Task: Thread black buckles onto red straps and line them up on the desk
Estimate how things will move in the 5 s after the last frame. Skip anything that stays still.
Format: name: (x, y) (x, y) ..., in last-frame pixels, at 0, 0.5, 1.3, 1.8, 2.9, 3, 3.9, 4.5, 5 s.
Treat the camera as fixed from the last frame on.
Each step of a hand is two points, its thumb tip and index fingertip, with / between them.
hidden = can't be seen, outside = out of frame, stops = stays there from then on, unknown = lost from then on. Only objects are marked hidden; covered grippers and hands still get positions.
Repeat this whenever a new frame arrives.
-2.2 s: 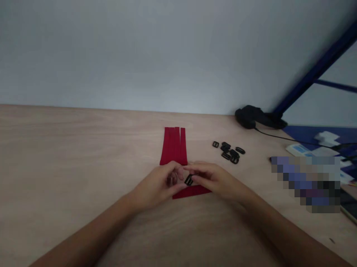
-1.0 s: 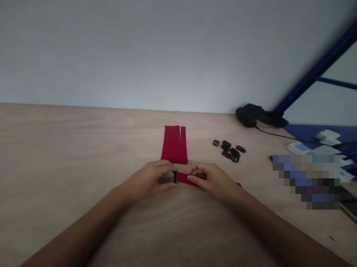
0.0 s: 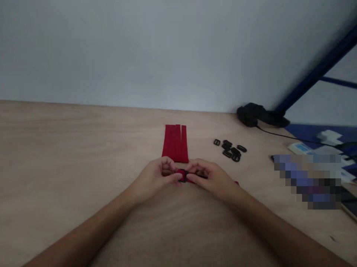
red strap: (195, 177) (199, 179) (191, 180) (194, 183) (194, 179) (194, 177) (191, 177) (183, 175) (183, 177)
black slider buckle: (184, 176) (183, 177) (185, 183) (185, 184) (184, 178) (186, 177) (185, 176) (176, 173) (175, 176)
left hand: (183, 176)/(177, 172) (184, 176)/(179, 178) (188, 190)/(194, 179) (185, 192)/(194, 180) (182, 178)/(187, 172) (178, 175)/(183, 171) (181, 174)/(181, 168) (176, 178)/(180, 171) (177, 179)/(181, 174)
right hand: (188, 177)/(185, 173) (187, 178)/(180, 173) (188, 177)/(193, 182) (188, 184)/(192, 184) (185, 184)/(180, 170) (187, 182)/(181, 168) (182, 184)/(176, 169) (189, 177)/(185, 175) (190, 179)/(185, 175)

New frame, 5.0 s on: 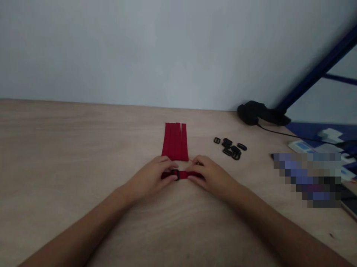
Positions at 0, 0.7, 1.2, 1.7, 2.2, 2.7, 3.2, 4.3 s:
red strap: (183, 175) (184, 174) (183, 172) (181, 173) (180, 174) (181, 176) (171, 177) (169, 176)
black slider buckle: (175, 174) (174, 173) (167, 172) (166, 172) (162, 171) hidden hidden hidden
black loop buckle: (226, 142) (226, 142) (226, 142) (226, 142) (226, 142) (226, 142) (226, 142) (195, 159)
black plastic buckle: (227, 152) (227, 152) (227, 152) (227, 152) (227, 151) (216, 160) (217, 155) (224, 155)
left hand: (177, 177)/(181, 172) (174, 177)/(178, 174) (170, 176)/(176, 169) (169, 175)/(173, 172) (166, 175)/(169, 170) (176, 183)/(177, 183) (175, 181)/(178, 180) (180, 174)/(185, 158)
right hand: (190, 177)/(184, 173) (194, 168)/(191, 163) (214, 154)/(213, 155) (202, 176)/(201, 174) (228, 153)/(231, 156) (218, 163)/(219, 162) (216, 155)/(223, 164) (196, 162)/(198, 162)

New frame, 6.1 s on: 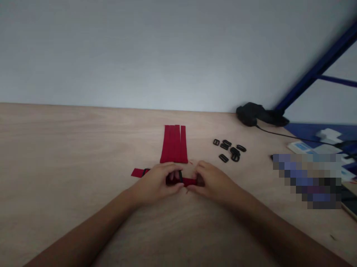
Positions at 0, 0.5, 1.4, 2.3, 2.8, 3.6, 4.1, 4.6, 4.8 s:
red strap: (174, 181) (179, 180) (178, 180) (178, 178) (181, 179) (184, 173) (186, 177) stops
black slider buckle: (147, 171) hidden hidden hidden hidden hidden (180, 176) stops
black loop buckle: (181, 176) (182, 177) (184, 179) (183, 180) (185, 182) (185, 166) hidden hidden hidden
left hand: (182, 184)/(188, 172) (184, 186)/(194, 172) (186, 188)/(196, 172) (184, 180)/(191, 173) (183, 179)/(184, 175) (178, 172)/(181, 168) (182, 183)/(194, 168) (185, 184)/(194, 170) (184, 183)/(191, 170)
right hand: (191, 187)/(194, 181) (189, 181)/(185, 177) (187, 178)/(185, 178) (186, 185)/(182, 174) (184, 190)/(180, 177) (187, 176)/(187, 181) (189, 172)/(185, 178) (190, 173)/(191, 180) (192, 171)/(191, 178)

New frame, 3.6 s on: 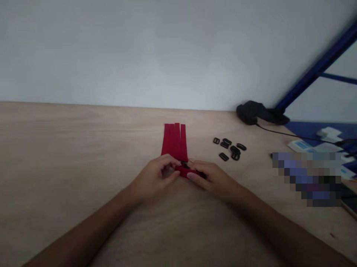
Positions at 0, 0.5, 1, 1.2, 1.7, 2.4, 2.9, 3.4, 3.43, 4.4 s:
red strap: (184, 171) (186, 176) (187, 176) (188, 175) (188, 177) (182, 178) (187, 177) (187, 173) (187, 173) (184, 180)
black slider buckle: hidden (180, 174) (181, 175) (182, 175) (183, 176) (186, 177) (182, 176) (182, 173) (181, 173) (185, 183)
left hand: (178, 171)/(181, 167) (182, 181)/(194, 167) (185, 183)/(194, 168) (184, 182)/(191, 168) (183, 184)/(189, 167) (178, 178)/(194, 170) (183, 185)/(194, 167) (184, 180)/(191, 166) (184, 180)/(191, 166) (185, 179)/(191, 175)
right hand: (187, 175)/(187, 180) (189, 171)/(185, 176) (190, 171)/(191, 178) (192, 169)/(191, 177) (184, 189)/(178, 168) (187, 186)/(180, 171) (188, 181)/(190, 170) (191, 172)/(187, 167) (191, 172)/(187, 168) (189, 181)/(189, 177)

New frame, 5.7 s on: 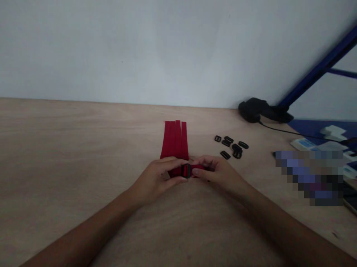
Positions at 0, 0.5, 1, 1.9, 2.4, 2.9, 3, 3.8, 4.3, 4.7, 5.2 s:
red strap: (185, 171) (186, 173) (185, 170) (188, 174) (186, 171) (182, 174) (182, 173) (188, 178) (184, 172) (181, 170) (181, 171)
left hand: (188, 179)/(194, 164) (187, 177)/(191, 169) (187, 175)/(184, 175) (180, 173)/(177, 178) (186, 180)/(184, 166) (186, 181)/(183, 176) (186, 179)/(188, 177) (184, 178)/(184, 181) (184, 177)/(187, 180) (188, 177)/(187, 176) (187, 179)/(188, 181)
right hand: (191, 172)/(190, 168) (189, 173)/(191, 174) (191, 168)/(192, 165) (185, 180)/(181, 168) (188, 175)/(184, 163) (190, 173)/(196, 174) (190, 172)/(197, 174) (191, 183)/(196, 190) (192, 173)/(198, 179) (192, 174)/(198, 179) (191, 176)/(197, 181)

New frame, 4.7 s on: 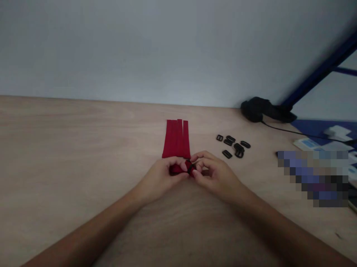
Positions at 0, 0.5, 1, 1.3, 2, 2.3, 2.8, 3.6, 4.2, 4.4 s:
red strap: (183, 168) (183, 169) (185, 170) (186, 173) (187, 178) (185, 173) (191, 170) (193, 177) (187, 168) (187, 167)
black slider buckle: (190, 168) (189, 169) (190, 170) (189, 173) (186, 180) (186, 174) (189, 170) (189, 176) (194, 170) (196, 169)
left hand: (190, 175)/(190, 174) (189, 177)/(190, 179) (190, 175)/(189, 173) (191, 180)/(187, 175) (189, 176)/(184, 182) (187, 173)/(186, 177) (189, 175)/(191, 181) (189, 176)/(185, 181) (178, 166)/(176, 171) (181, 169)/(178, 167)
right hand: (194, 172)/(200, 177) (193, 175)/(199, 179) (195, 168)/(197, 173) (194, 171)/(196, 176) (190, 183)/(192, 187) (190, 176)/(193, 183) (193, 170)/(193, 175) (188, 184)/(188, 172) (191, 178)/(187, 165) (193, 177)/(188, 164)

